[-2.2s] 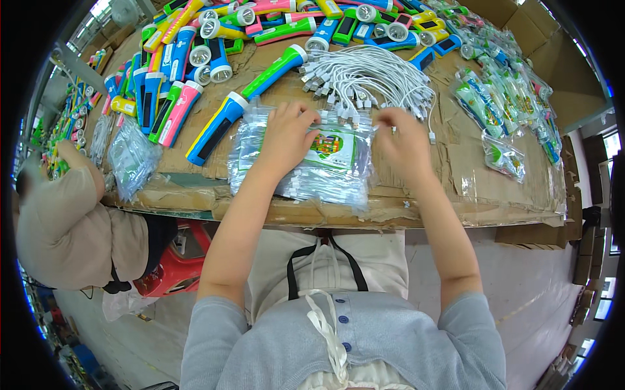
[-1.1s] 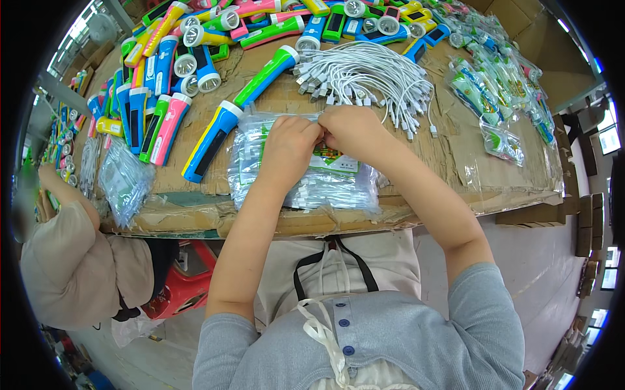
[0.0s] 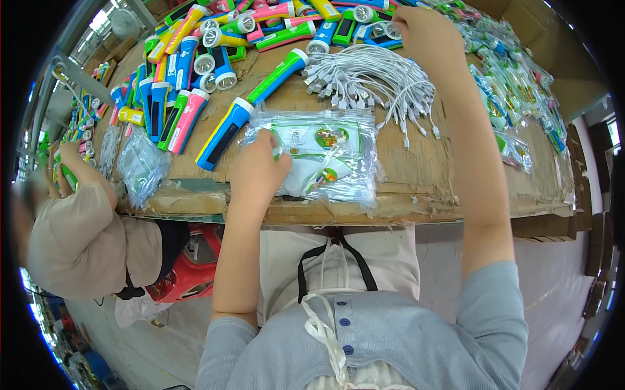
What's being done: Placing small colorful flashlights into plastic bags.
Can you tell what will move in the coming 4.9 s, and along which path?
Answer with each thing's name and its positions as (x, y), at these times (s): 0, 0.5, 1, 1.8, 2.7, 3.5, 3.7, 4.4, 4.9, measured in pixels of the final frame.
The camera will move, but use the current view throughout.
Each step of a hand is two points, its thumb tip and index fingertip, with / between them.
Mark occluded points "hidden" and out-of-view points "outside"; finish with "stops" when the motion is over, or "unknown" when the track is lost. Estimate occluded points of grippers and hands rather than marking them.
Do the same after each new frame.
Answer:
green and blue flashlight: (277, 75) (277, 75) (271, 75) (248, 62) (347, 157) (502, 120) (485, 117) stops
clear printed plastic bag: (314, 166) (292, 154) (305, 158) (306, 160) (350, 155) (502, 120) (485, 117) stops
bagged green flashlight: (514, 152) (514, 152) (514, 152) (514, 152) (514, 152) (496, 110) hidden hidden hidden
left hand: (284, 163)/(272, 142) (266, 131)/(258, 137) (272, 151)/(263, 154) (268, 145)/(262, 149) (385, 165)/(382, 161) (296, 139)/(297, 129) (308, 133)/(307, 126) (316, 137)/(315, 134) (317, 137)/(317, 135)
right hand: (398, 22)/(402, 19) (320, 157)/(316, 151) (268, 66)/(286, 73) (250, 80)/(254, 55) (394, 166)/(398, 139) (484, 120)/(490, 107) (402, 107)/(403, 91) (338, 140)/(340, 135) (331, 139)/(333, 134)

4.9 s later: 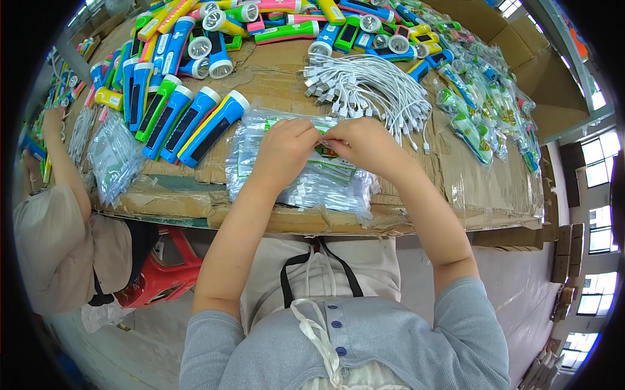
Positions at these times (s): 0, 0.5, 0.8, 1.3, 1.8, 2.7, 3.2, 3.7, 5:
blue and yellow flashlight: (213, 130) (213, 130) (213, 130) (213, 130) (213, 130) (213, 130) (213, 130) (213, 130) (258, 82)
clear printed plastic bag: (311, 146) (306, 162) (314, 160) (310, 162) (297, 153) (294, 145) (290, 150) (292, 154) (309, 154)
white USB cable: hidden hidden (390, 94) (350, 123) (303, 161) (313, 153) (300, 181) (295, 160) (315, 199)
left hand: (315, 142)/(316, 140) (301, 210)/(294, 204) (291, 172)/(278, 162) (272, 132)/(263, 131) (253, 127)/(247, 123) (263, 142)/(263, 134) (267, 143)/(274, 137) (268, 143)/(273, 138) (282, 146)/(283, 139)
right hand: (329, 145)/(330, 141) (349, 104)/(349, 100) (380, 68)/(381, 64) (325, 91)/(330, 87) (338, 169)/(338, 166) (332, 142)/(330, 133) (304, 171)/(304, 158) (304, 147)/(310, 142) (244, 79)/(268, 43)

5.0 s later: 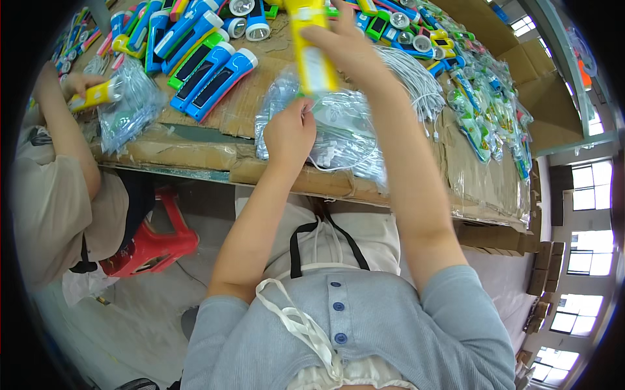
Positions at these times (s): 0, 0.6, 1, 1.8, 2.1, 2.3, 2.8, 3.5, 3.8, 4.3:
blue and yellow flashlight: (312, 44) (323, 207) (378, 125) (339, 108) (361, 117) (378, 127) (474, 173) (475, 151) stops
clear printed plastic bag: (337, 122) (339, 115) (338, 122) (339, 106) (367, 113) (381, 126) (475, 171) (475, 151) stops
white USB cable: (332, 168) (316, 171) hidden hidden hidden hidden hidden hidden hidden hidden
left hand: (307, 113)/(307, 107) (297, 110)/(298, 102) (311, 102)/(308, 106) (273, 85)/(273, 75) (390, 123)/(394, 107) (377, 125)/(377, 119) (330, 102)/(332, 89) (339, 105)/(339, 101) (342, 104)/(339, 102) (342, 108)/(345, 105)
right hand: (296, 39)/(317, 14) (329, 219)/(322, 196) (355, 149)/(361, 109) (383, 114)/(383, 104) (379, 125)/(392, 106) (401, 138)/(416, 130) (473, 173)/(479, 161) (353, 112)/(359, 104) (386, 120)/(389, 120) (352, 109)/(355, 107)

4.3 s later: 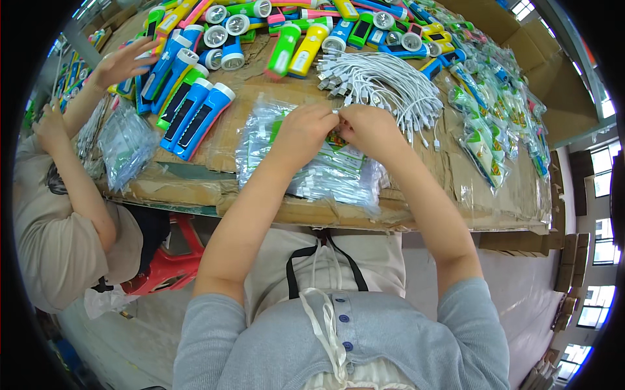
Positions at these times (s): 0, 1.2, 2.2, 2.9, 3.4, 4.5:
yellow and blue flashlight: (309, 50) (309, 50) (309, 50) (309, 50) (296, 57) (335, 148)
clear printed plastic bag: (320, 138) (315, 152) (299, 134) (306, 119) (306, 124) (346, 141)
white USB cable: hidden (433, 77) (312, 139) (324, 137) (316, 115) hidden
left hand: (330, 128)/(332, 125) (312, 134)/(304, 121) (279, 125)/(283, 123) (269, 96)/(273, 88) (271, 101)/(271, 96) (339, 135)/(339, 114)
right hand: (342, 128)/(345, 124) (436, 67)/(437, 62) (324, 123)/(314, 127) (325, 123)/(335, 116) (288, 63)/(308, 45) (375, 152)/(376, 126)

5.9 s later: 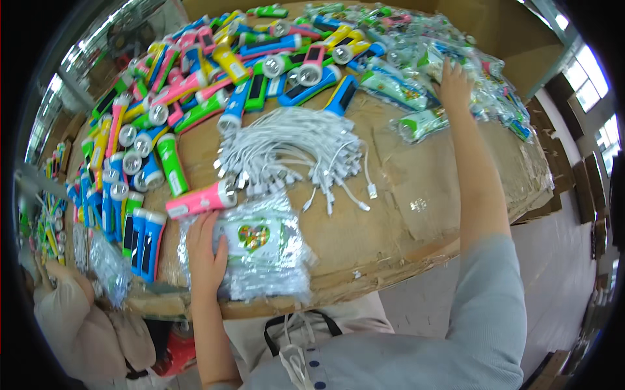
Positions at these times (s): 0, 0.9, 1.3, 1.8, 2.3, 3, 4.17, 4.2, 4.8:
pink and yellow flashlight: (200, 201) (200, 201) (200, 201) (200, 201) (200, 201) (200, 201) (207, 188) (210, 186) (201, 261)
clear printed plastic bag: (246, 239) (251, 226) (249, 227) (250, 229) (252, 228) (239, 260) (231, 253) (231, 252) (227, 250)
white USB cable: hidden hidden hidden hidden hidden (316, 162) (253, 246) (253, 245) (243, 250)
left hand: (222, 238)/(218, 215) (241, 214)/(236, 213) (241, 214)/(237, 214) (237, 219)/(239, 215) (244, 222)/(247, 215) (222, 256)/(205, 249) (194, 241)/(193, 244) (196, 242)/(194, 244) (199, 237)/(199, 239)
right hand: (438, 84)/(447, 62) (274, 211)/(277, 207) (272, 210)/(270, 202) (264, 216)/(265, 208) (262, 209)/(257, 198) (299, 150)/(300, 143) (229, 184)/(224, 159) (235, 183)/(226, 157) (204, 252)/(167, 196)

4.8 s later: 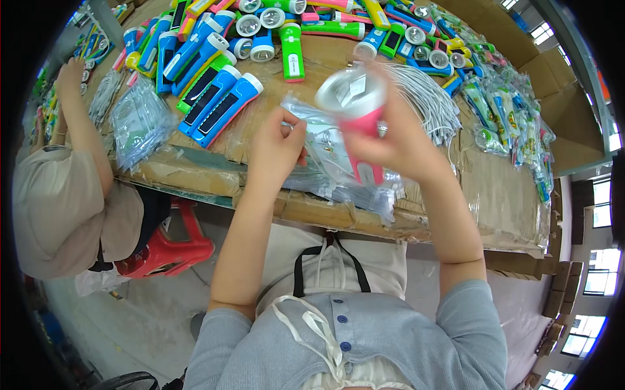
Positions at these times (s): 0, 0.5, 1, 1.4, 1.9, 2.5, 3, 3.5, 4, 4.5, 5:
pink and yellow flashlight: (359, 132) (346, 143) (419, 165) (502, 179) stops
clear printed plastic bag: (337, 146) (347, 143) (424, 166) (502, 179) stops
clear printed plastic bag: hidden hidden hidden (343, 139) (340, 142) (346, 141) (346, 142) (345, 141) (341, 162) (346, 152) (337, 134)
white USB cable: hidden hidden hidden hidden hidden hidden hidden hidden (426, 136) (542, 107) (346, 158)
left hand: (302, 123)/(297, 126) (282, 117)/(275, 107) (388, 139)/(387, 135) (335, 130)/(335, 116) (346, 130)/(344, 127) (351, 132)/(349, 128) (349, 135)/(348, 132) (340, 145)/(343, 142) (323, 180)/(314, 171) (327, 120)/(317, 111) (303, 102)/(300, 99)
right hand: (348, 128)/(353, 60) (396, 154)/(394, 138) (466, 165)/(478, 160) (484, 177)/(494, 165) (361, 138)/(365, 131) (365, 130)/(367, 123) (363, 138)/(359, 135) (352, 132)/(355, 129) (428, 137)/(430, 128) (475, 109)/(468, 109) (360, 152)/(367, 149)

